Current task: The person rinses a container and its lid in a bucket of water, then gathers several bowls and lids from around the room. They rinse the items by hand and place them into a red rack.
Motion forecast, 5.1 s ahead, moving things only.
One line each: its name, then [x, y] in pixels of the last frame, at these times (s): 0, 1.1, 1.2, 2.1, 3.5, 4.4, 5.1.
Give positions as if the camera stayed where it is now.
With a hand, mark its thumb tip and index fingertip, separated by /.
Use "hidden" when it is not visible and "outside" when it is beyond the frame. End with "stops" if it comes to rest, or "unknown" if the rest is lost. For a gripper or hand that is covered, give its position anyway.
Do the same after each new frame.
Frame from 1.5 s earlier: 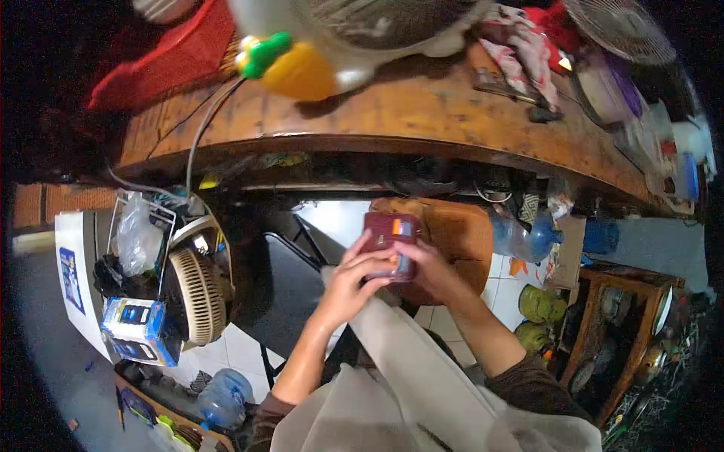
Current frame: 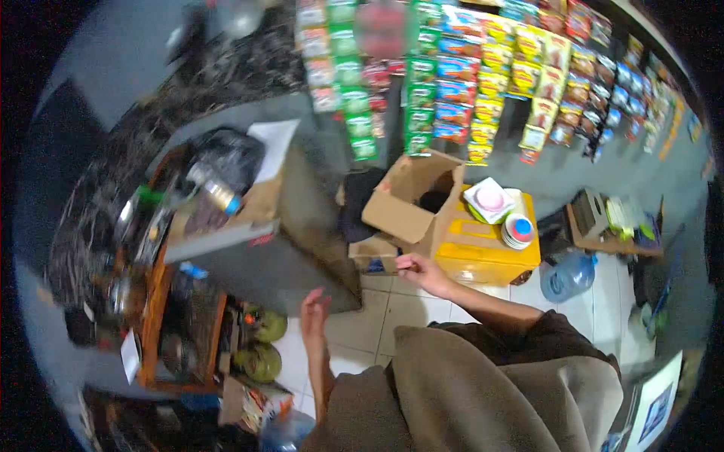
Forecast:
blue round lid: [521, 227] [521, 227] [521, 227] [491, 226] outside outside hidden
blue round lid: hidden hidden hidden [518, 227] [359, 421] outside hidden
left hand: [315, 305]/[316, 291] [515, 222]/[514, 221] [518, 226]/[516, 223] [490, 220]/[488, 221] outside outside unknown
right hand: [401, 273]/[396, 262] [534, 241]/[537, 239] [536, 238]/[540, 236] [517, 233]/[520, 218] [359, 400]/[358, 412] outside unknown

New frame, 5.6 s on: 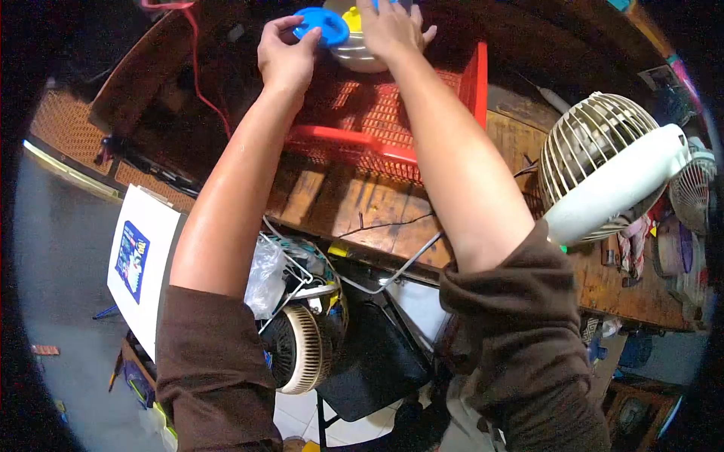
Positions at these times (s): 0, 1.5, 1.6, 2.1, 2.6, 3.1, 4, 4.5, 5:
blue round lid: [320, 26] [363, 136] [366, 135] [355, 1] [346, 19] [371, 31] stops
left hand: [322, 31]/[301, 23] [340, 51]/[345, 26] [344, 53]/[347, 28] [333, 36]/[329, 17] [319, 19]/[314, 1] [429, 371]/[422, 358] unknown
right hand: outside [375, 83]/[394, 76] [372, 64]/[389, 60] outside [351, 31]/[361, 9] [474, 373]/[485, 356] unknown

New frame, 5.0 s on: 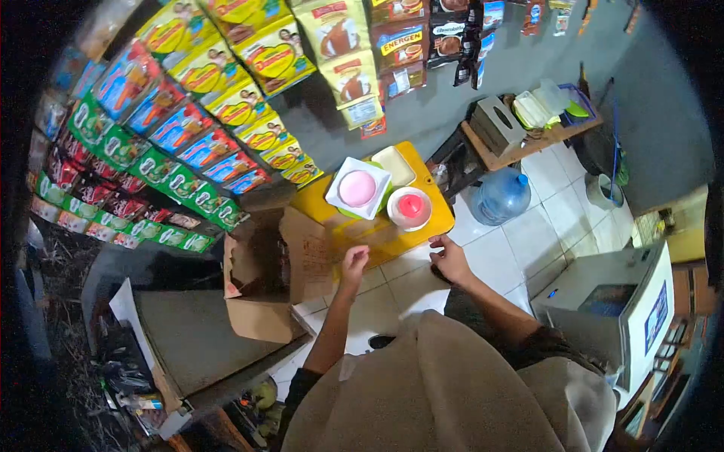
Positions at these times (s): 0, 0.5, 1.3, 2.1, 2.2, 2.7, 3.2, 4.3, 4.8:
red round lid: [411, 206] [411, 203] [389, 221] [384, 405] [398, 424] outside outside outside outside
red round lid: hidden hidden [407, 207] [378, 357] [384, 379] [401, 449] outside hidden hidden
left hand: [364, 253]/[365, 246] [413, 205]/[405, 202] [385, 225]/[384, 223] [385, 413]/[373, 401] [400, 430]/[387, 421] outside outside outside unknown
right hand: [431, 255]/[433, 242] [437, 203]/[432, 197] [410, 211]/[403, 195] [385, 360]/[362, 359] [389, 382]/[369, 381] outside/[401, 450] outside unknown

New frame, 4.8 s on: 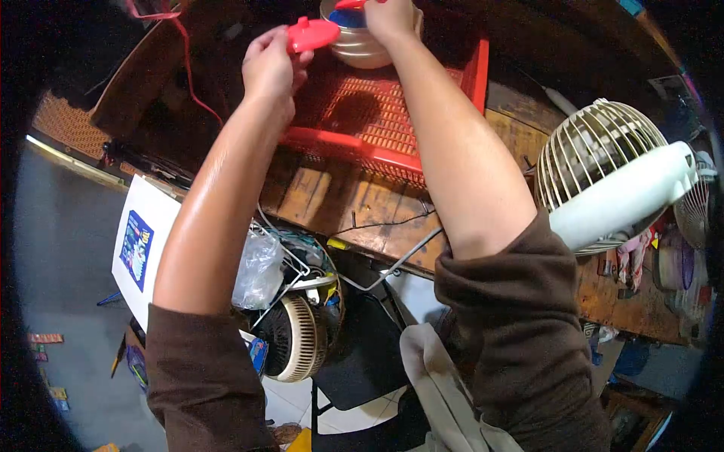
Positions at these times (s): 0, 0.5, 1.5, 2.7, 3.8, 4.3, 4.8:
red round lid: [311, 35] outside [346, 3] hidden hidden hidden hidden
red round lid: [355, 3] outside hidden [345, 4] hidden hidden hidden
left hand: [282, 30]/[286, 29] [352, 12]/[341, 4] [359, 38]/[339, 13] [349, 33]/[333, 16] [312, 411]/[299, 399] outside outside
right hand: outside outside [407, 58]/[428, 57] [351, 8]/outside [393, 380]/[391, 361] outside outside

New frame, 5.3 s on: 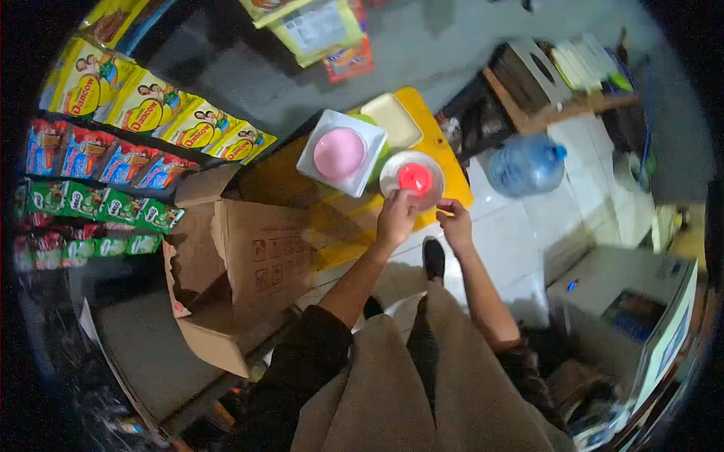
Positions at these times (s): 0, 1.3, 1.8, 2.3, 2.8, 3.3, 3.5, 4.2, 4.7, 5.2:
red round lid: [414, 179] outside [478, 421] [424, 394] [359, 368] [453, 401] [465, 439] outside outside outside
red round lid: hidden [385, 357] outside [406, 427] [293, 346] [279, 338] [349, 443] outside outside hidden
black folding chair: [494, 398] [494, 398] [495, 400] [457, 387] [391, 371] [383, 359] [406, 420] hidden hidden hidden
left hand: [413, 206]/[408, 195] outside [483, 434]/[472, 427] [432, 410]/[426, 399] [363, 383]/[360, 369] [457, 412]/[450, 404] [464, 447]/[463, 442] outside unknown
right hand: [438, 213]/[440, 204] [385, 375]/[373, 360] outside [412, 436]/[400, 430] [296, 357]/[286, 343] [288, 345]/[275, 327] [356, 443]/[341, 439] outside outside unknown

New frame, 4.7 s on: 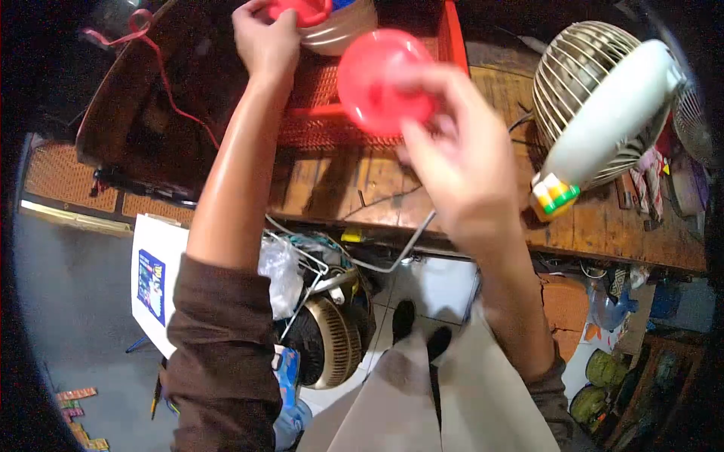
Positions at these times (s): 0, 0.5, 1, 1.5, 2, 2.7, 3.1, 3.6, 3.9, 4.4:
blue round lid: [343, 3] [343, 3] [343, 3] [352, 114] [340, 91] [319, 118] [377, 128] outside outside outside
red round lid: [299, 9] outside [314, 1] outside stops
red round lid: [386, 82] outside outside outside outside outside outside outside hidden hidden
left hand: [294, 6]/[267, 1] outside outside outside outside [298, 12]/[296, 17] [310, 13]/[317, 20] [381, 1]/[359, 1] [378, 4]/[360, 5] outside
right hand: [413, 124]/[400, 83] outside outside [349, 123]/[381, 121] [342, 81]/[353, 68] [330, 132]/[322, 103] [364, 127]/[369, 110] outside outside outside

